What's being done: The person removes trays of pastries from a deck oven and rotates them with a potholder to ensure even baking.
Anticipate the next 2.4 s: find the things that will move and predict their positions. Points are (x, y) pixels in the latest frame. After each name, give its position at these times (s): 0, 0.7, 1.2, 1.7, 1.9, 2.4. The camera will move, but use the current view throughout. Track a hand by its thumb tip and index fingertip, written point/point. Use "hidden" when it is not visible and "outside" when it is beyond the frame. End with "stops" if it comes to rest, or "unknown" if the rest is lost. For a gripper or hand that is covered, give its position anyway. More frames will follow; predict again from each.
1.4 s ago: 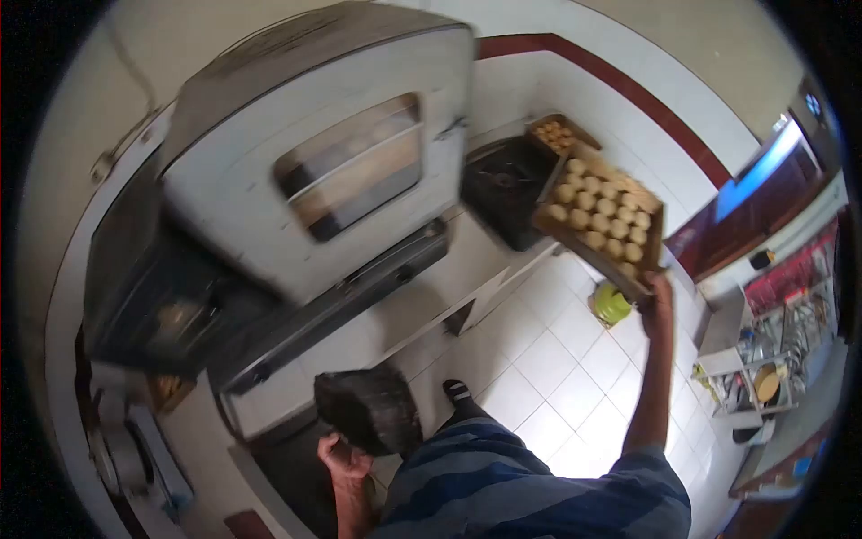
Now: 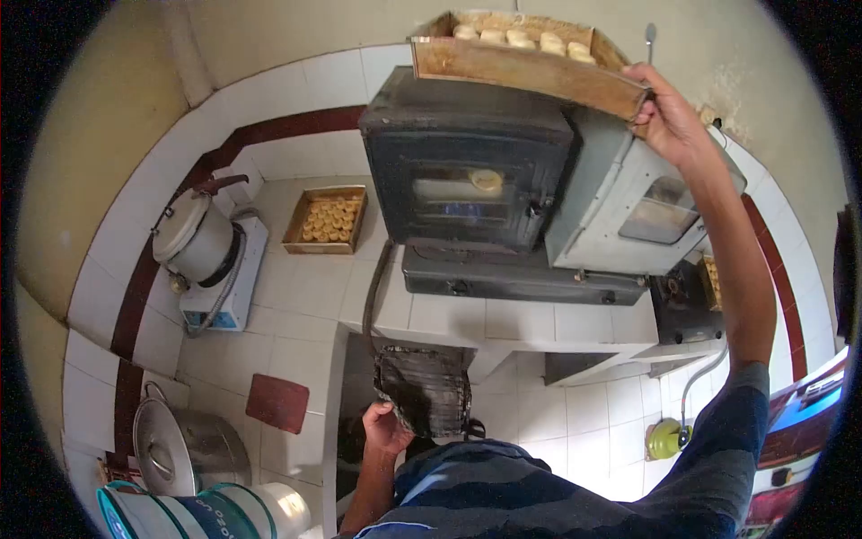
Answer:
metal tray of pale round pastries: (525, 61) (457, 76) (469, 77) (473, 84) (474, 86) (417, 88)
dark quilted potholder: (423, 391) (382, 366) (386, 364) (388, 364) (387, 364) (360, 360)
slim metal utensil with rounded tip: (651, 49) (554, 30) (541, 38) (539, 45) (535, 50) (436, 48)
left hand: (384, 406)/(400, 395) (347, 377)/(366, 362) (349, 377)/(369, 361) (348, 377)/(368, 363) (349, 375)/(369, 359) (330, 375)/(347, 357)
right hand: (627, 67)/(637, 84) (533, 63)/(541, 71) (539, 72)/(544, 76) (544, 86)/(546, 87) (544, 95)/(548, 94) (481, 108)/(474, 92)

